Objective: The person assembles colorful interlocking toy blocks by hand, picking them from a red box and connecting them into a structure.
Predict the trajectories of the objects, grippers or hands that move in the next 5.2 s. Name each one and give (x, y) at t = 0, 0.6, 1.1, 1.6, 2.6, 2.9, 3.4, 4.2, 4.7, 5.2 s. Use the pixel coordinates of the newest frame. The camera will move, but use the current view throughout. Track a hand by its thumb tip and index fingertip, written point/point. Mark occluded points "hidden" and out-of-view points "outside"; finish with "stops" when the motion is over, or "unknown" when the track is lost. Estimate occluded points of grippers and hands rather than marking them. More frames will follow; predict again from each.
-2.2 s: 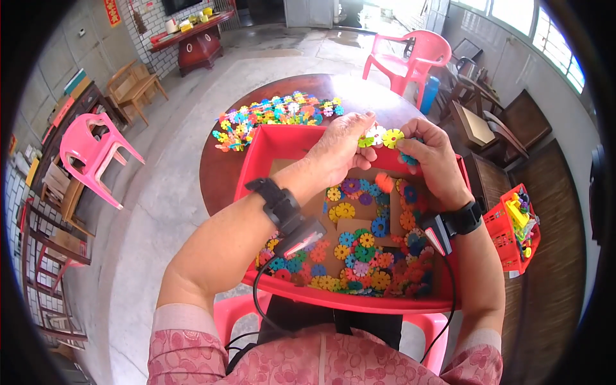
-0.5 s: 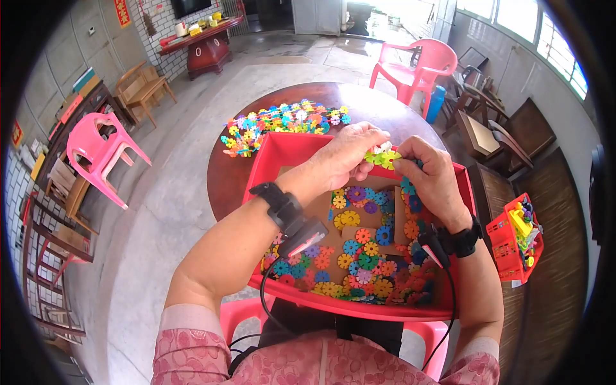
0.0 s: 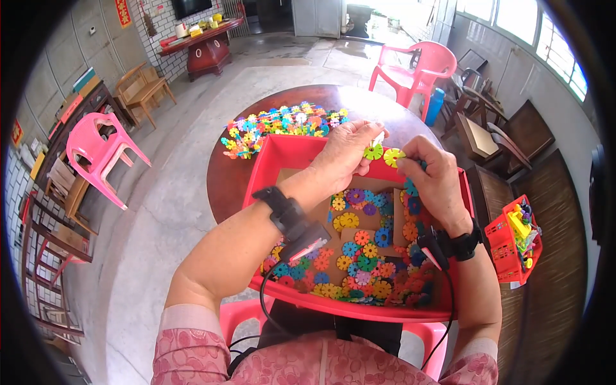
small multicolored snowflake block assembly: (374, 147) (380, 155) (382, 158) (379, 159) (381, 158) (378, 154) (377, 158) (379, 169) stops
lime green snowflake disc: (394, 157) (388, 162) (390, 163) (384, 161) (387, 170) (384, 166) (377, 170) (376, 179) (380, 172) (380, 171)
teal snowflake disc: (412, 183) hidden hidden (400, 189) (402, 152) (400, 155) (396, 160) (389, 166) stops
right hand: (403, 163)/(409, 157) (397, 168)/(404, 164) (397, 169)/(403, 164) (390, 169)/(392, 161) (409, 158)/(412, 150) (406, 163)/(410, 155) (403, 166)/(404, 153) (394, 171)/(395, 160) (398, 168)/(391, 155) (398, 170)/(387, 155)

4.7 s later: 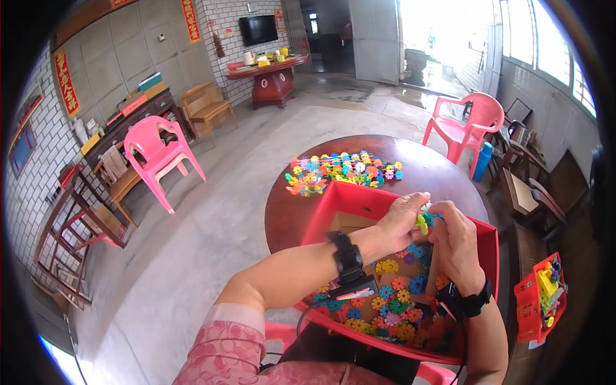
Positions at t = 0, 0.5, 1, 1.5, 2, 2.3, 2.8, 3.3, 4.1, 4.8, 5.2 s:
small multicolored snowflake block assembly: (424, 218) (423, 219) (425, 213) (421, 219) (423, 218) (422, 222) (418, 201) (425, 198) (423, 196) (427, 204) (429, 209)
lime green snowflake disc: (423, 225) (423, 225) (424, 220) (418, 227) (423, 226) (421, 230) (423, 205) (431, 198) (428, 193) (432, 199) (435, 205)
teal snowflake disc: (431, 218) (429, 217) (434, 213) (427, 220) (425, 214) (425, 218) (425, 196) hidden hidden hidden hidden
orange snowflake disc: (398, 284) (398, 284) (398, 284) (398, 284) (398, 284) (398, 284) (398, 284) (398, 284) (419, 252) (440, 211) (441, 212)
left hand: (426, 192)/(425, 202) (426, 191)/(425, 199) (425, 186)/(426, 196) (424, 190)/(423, 198) (422, 187)/(426, 193) (426, 192)/(428, 200) (414, 171)/(419, 183) (421, 187)/(430, 187) (424, 182)/(429, 185) (429, 189)/(430, 197) (431, 194)/(432, 202)
right hand: (438, 223)/(433, 212) (438, 225)/(430, 212) (441, 217)/(438, 209) (435, 226)/(439, 223) (429, 220)/(433, 216) (429, 224)/(432, 221) (432, 225)/(428, 215) (433, 221)/(429, 216) (398, 273)/(399, 269) (448, 213)/(449, 209) (446, 217)/(449, 213)

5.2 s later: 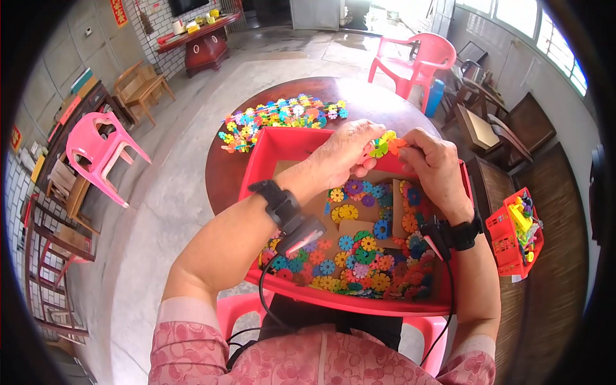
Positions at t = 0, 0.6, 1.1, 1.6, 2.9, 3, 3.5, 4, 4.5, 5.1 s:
small multicolored snowflake block assembly: (381, 144) (381, 148) (383, 141) (376, 134) (381, 142) (381, 142) (384, 146) (381, 153) (379, 139) (377, 123)
orange snowflake disc: (397, 145) (391, 151) (386, 146) (379, 139) (388, 137) (388, 137) (390, 139) hidden hidden hidden
yellow snowflake disc: (369, 244) (369, 244) (369, 244) (369, 244) (394, 147) (394, 147) (391, 149) (385, 156) (383, 146) (380, 129)
left hand: (382, 127)/(384, 136) (382, 128)/(383, 139) (389, 123)/(387, 130) (378, 114)/(379, 127) (380, 124)/(373, 134) (381, 124)/(373, 134) (385, 123)/(376, 136) (385, 132)/(377, 142) (385, 121)/(378, 126) (373, 117)/(371, 123)
right hand: (403, 151)/(406, 147) (397, 154)/(401, 151) (394, 147)/(395, 146) (375, 236)/(361, 223) (403, 150)/(407, 143) (403, 151)/(407, 144) (400, 153)/(405, 147) (396, 155)/(398, 149) (394, 156)/(396, 145) (354, 254)/(344, 253)

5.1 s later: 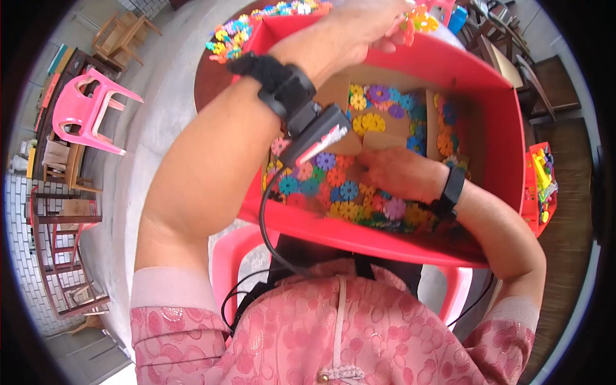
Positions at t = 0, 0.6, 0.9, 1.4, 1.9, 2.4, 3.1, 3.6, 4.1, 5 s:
small multicolored snowflake block assembly: (417, 20) (424, 37) (422, 42) (432, 42) (430, 38) (427, 39) (433, 42) (431, 41) (429, 42) (426, 35)
yellow snowflake disc: (426, 23) (441, 27) (440, 32) (449, 33) (457, 30) (450, 30) stops
left hand: (413, 11)/(408, 20) (425, 12)/(421, 28) (420, 15)/(421, 34) (432, 17)/(426, 37) outside/(432, 24) outside/(434, 27) (418, 55)/(421, 19) (432, 80)/(430, 15) (433, 78)/(431, 13) (418, 59)/(413, 15)
right hand: (380, 178)/(368, 175) (455, 56)/(460, 50) (450, 58)/(459, 52) (448, 59)/(456, 57) (456, 55)/(457, 50) (454, 54)/(458, 49) (456, 54)/(461, 48) (456, 53)/(461, 49) (452, 55)/(459, 50) (448, 57)/(458, 49)

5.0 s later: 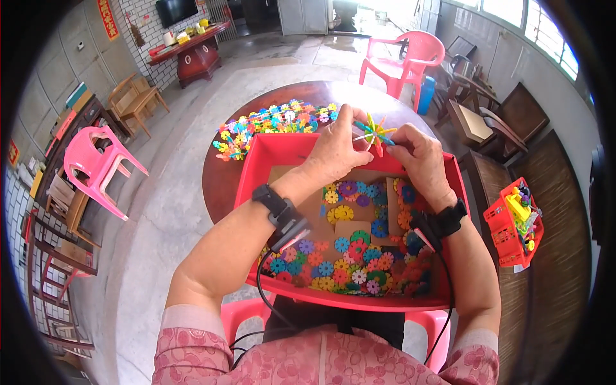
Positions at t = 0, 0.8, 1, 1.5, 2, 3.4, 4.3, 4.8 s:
small multicolored snowflake block assembly: (373, 134) (377, 148) (381, 145) (360, 128) (361, 131) (372, 137) (370, 140) (372, 151)
teal snowflake disc: (361, 126) (370, 137) (371, 137) hidden hidden (361, 136) (359, 138) (361, 144)
blue snowflake disc: (387, 141) hidden hidden hidden (375, 135) hidden hidden (375, 170)
blue snowflake disc: (342, 244) (342, 244) (342, 244) (342, 244) hidden (401, 134) (403, 135) (392, 143)
left hand: (369, 156)/(363, 120) (367, 159)/(373, 131) (378, 155)/(376, 130) (367, 121)/(362, 123) (351, 103)/(364, 118) (385, 154)/(377, 136) (374, 158)/(371, 137) (384, 161)/(378, 150)
right hand: (392, 148)/(399, 139) (393, 166)/(383, 127) (391, 162)/(384, 124) (369, 202)/(365, 193) (350, 246)/(340, 233) (407, 141)/(409, 135) (409, 143)/(412, 138) (398, 148)/(401, 144)

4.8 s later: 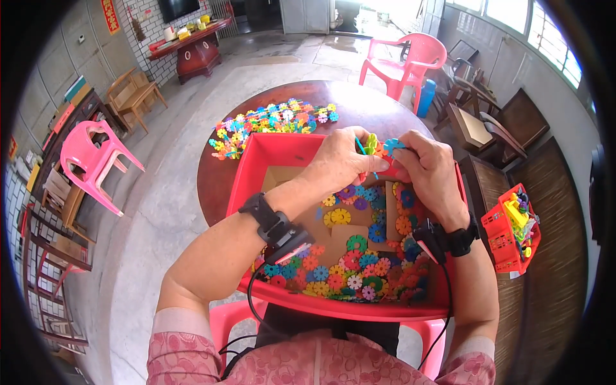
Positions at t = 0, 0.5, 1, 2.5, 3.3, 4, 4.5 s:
small multicolored snowflake block assembly: (372, 154) (369, 154) (363, 142) (357, 135) (361, 133) stops
teal snowflake disc: (361, 146) (359, 148) (354, 133) hidden hidden hidden hidden
blue snowflake disc: (374, 174) (373, 175) (372, 153) (368, 143) (377, 140) (378, 130) (378, 126)
blue snowflake disc: (394, 147) (389, 145) (376, 126) (364, 117) (363, 112) (356, 108) (355, 109)
blue snowflake disc: (321, 274) (321, 274) (321, 274) (355, 195) (394, 146) (391, 151) (395, 147)
left hand: (384, 165)/(378, 153) (384, 162)/(374, 154) (357, 113)/(367, 131) (366, 126)/(364, 126) (371, 128)/(368, 127) (375, 136)/(368, 126) (376, 138)/(375, 130)
right hand: (400, 152)/(403, 148) (394, 147)/(400, 147) (402, 136)/(394, 142) (364, 200)/(356, 190) (397, 148)/(398, 144) (392, 152)/(394, 151) (397, 147)/(399, 146)

